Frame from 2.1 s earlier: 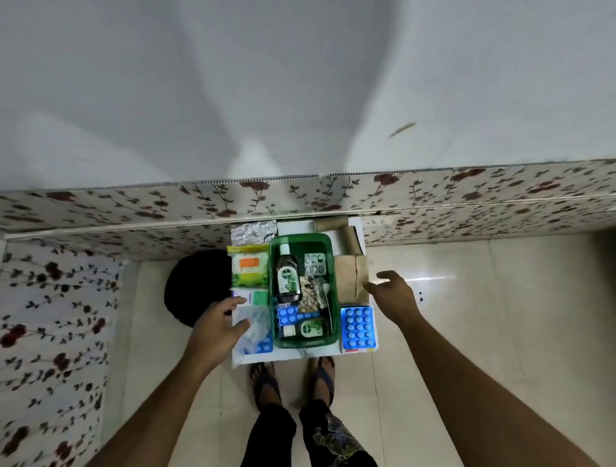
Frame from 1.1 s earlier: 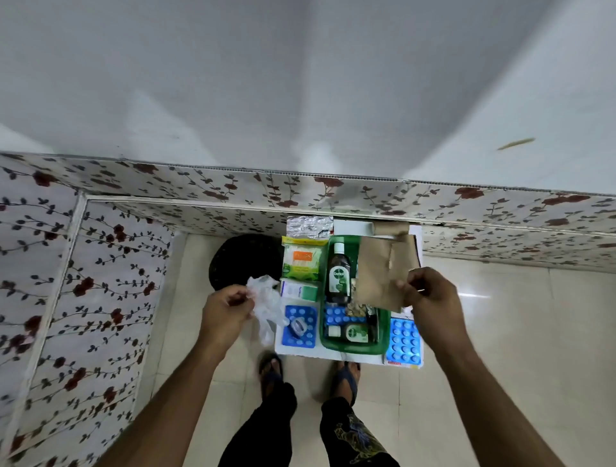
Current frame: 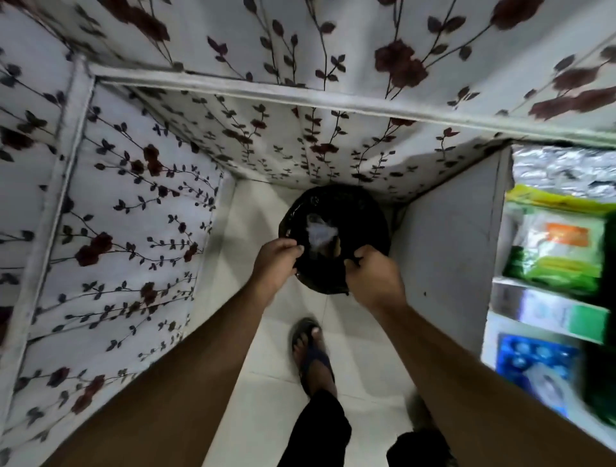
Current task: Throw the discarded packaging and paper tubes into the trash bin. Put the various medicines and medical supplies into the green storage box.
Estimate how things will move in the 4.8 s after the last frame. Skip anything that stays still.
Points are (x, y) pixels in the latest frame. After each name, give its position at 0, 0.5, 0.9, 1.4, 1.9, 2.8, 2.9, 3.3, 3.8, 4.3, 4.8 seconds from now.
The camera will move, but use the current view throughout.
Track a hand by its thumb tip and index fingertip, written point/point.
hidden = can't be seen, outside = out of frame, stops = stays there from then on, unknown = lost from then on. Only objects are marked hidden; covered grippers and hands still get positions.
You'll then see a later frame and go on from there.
small white and green medicine carton: (558, 314) (558, 314) (565, 313) (554, 315) outside outside stops
small medical tape roll: (547, 387) (547, 387) (547, 387) (547, 387) (547, 387) (547, 387) (547, 387) (557, 390) (547, 378) outside hidden
left hand: (301, 249)/(300, 245) (448, 289)/(455, 275) (574, 346)/(552, 284) (557, 350)/(544, 306) outside (595, 286)/(601, 273) (577, 292)/(584, 278) (601, 401)/(578, 345) (590, 417)/(580, 360) outside outside
right hand: (352, 258)/(358, 255) outside outside outside outside outside outside outside outside outside outside

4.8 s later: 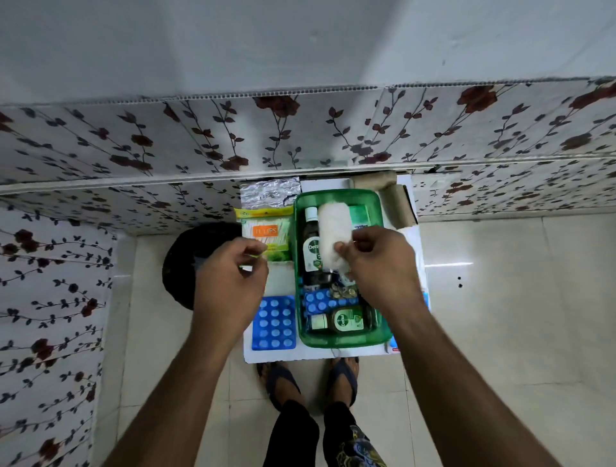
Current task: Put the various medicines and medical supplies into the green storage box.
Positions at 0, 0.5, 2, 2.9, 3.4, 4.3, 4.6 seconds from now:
white gauze roll: (335, 234) (309, 233) stops
blue pill blister pack: (274, 323) (274, 323) (356, 303) (362, 305) (364, 306) (364, 306) hidden
blue pill blister pack: (424, 303) (424, 303) (449, 301) (325, 304) (310, 308) stops
Tulips cotton swab packet: (266, 233) (266, 233) (266, 233) (266, 233) (266, 233) (247, 249) (347, 287)
brown bandage roll: (398, 206) (398, 206) (398, 206) (398, 206) (398, 206) (412, 209) (424, 228)
left hand: (261, 260)/(266, 250) (249, 279)/(255, 269) (337, 291)/(348, 277) (254, 285)/(265, 268) (256, 270)/(244, 242) (261, 293)/(235, 232) (345, 331)/(333, 272)
right hand: (337, 240)/(345, 233) (316, 233)/(325, 228) (466, 297)/(473, 287) (345, 299)/(337, 270) (365, 250)/(367, 234) (417, 206)/(415, 221) (429, 231)/(429, 221)

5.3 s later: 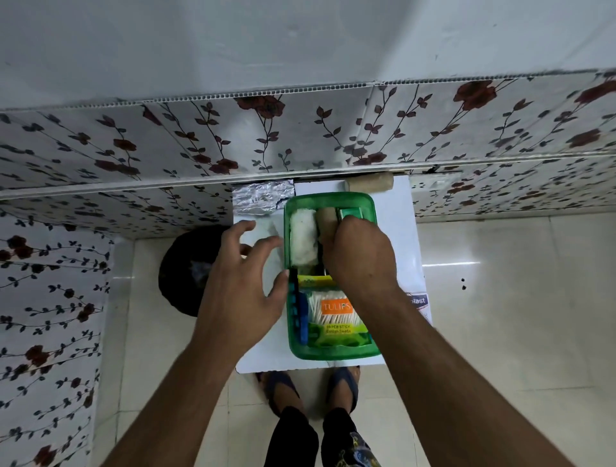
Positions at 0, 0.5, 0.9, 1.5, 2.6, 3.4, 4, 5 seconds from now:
brown bandage roll: (370, 182) (370, 182) (364, 182) (369, 192) (364, 234) stops
silver foil pill strip: (263, 196) (263, 196) (276, 194) (264, 206) (312, 235) (310, 239) (304, 222) (304, 222)
Hansaplast plaster packet: (420, 304) (420, 304) (420, 304) (420, 304) (420, 304) (420, 304) (418, 329) (331, 245)
Hansaplast plaster packet: hidden hidden hidden hidden hidden hidden (382, 326) (404, 327)
left hand: (285, 274)/(279, 244) (256, 240)/(257, 221) (274, 216)/(264, 193) (271, 234)/(254, 207) (301, 236)/(293, 187) (315, 260)/(312, 220) (351, 268)/(365, 257) (314, 237)/(301, 194)
right hand: (331, 230)/(336, 242) (387, 189)/(382, 179) (381, 188)/(370, 170) (375, 205)/(380, 195) (381, 231)/(393, 231) (428, 294)/(432, 287) (424, 324)/(436, 322) (402, 326)/(424, 306)

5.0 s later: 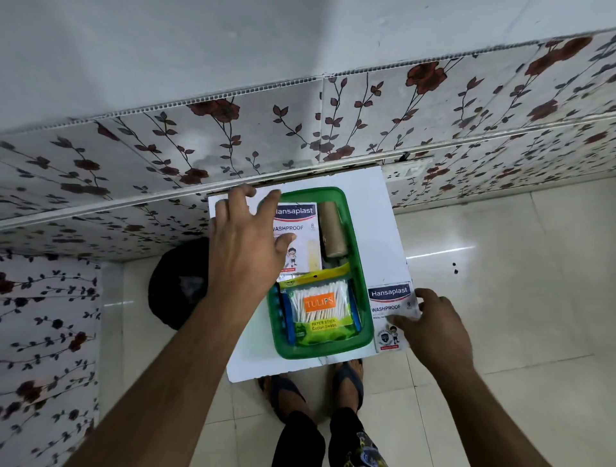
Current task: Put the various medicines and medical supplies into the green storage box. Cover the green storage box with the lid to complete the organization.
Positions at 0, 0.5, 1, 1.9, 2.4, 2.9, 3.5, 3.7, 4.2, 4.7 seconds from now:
Hansaplast plaster packet: (296, 240) (291, 237) (282, 226) (282, 226) (282, 226) hidden hidden hidden hidden hidden
Hansaplast plaster packet: (393, 317) (430, 286) (300, 302) (325, 302) (325, 302) hidden hidden hidden hidden hidden
green storage box: (316, 272) (316, 272) (316, 272) (335, 270) (316, 258) (333, 241) (299, 259) stops
green lid with yellow label: hidden hidden hidden (280, 278) (226, 274) (286, 260) (300, 259) (300, 262) (304, 264) (304, 265)
left hand: (289, 236)/(271, 194) (275, 247)/(261, 212) (242, 281)/(241, 255) (280, 281)/(280, 289) (232, 265)/(219, 281) (342, 259)/(317, 248) (278, 249)/(256, 228) (259, 198)/(252, 193) (256, 176)/(270, 183) (259, 223)/(254, 221)
right hand: (389, 316)/(410, 294) (455, 278)/(452, 274) (307, 298)/(315, 272) (394, 283)/(388, 288) (363, 280)/(364, 280) (381, 285)/(361, 274) (328, 265)/(330, 247) (341, 209)/(340, 202) (331, 178)/(317, 191) (333, 219)/(336, 212)

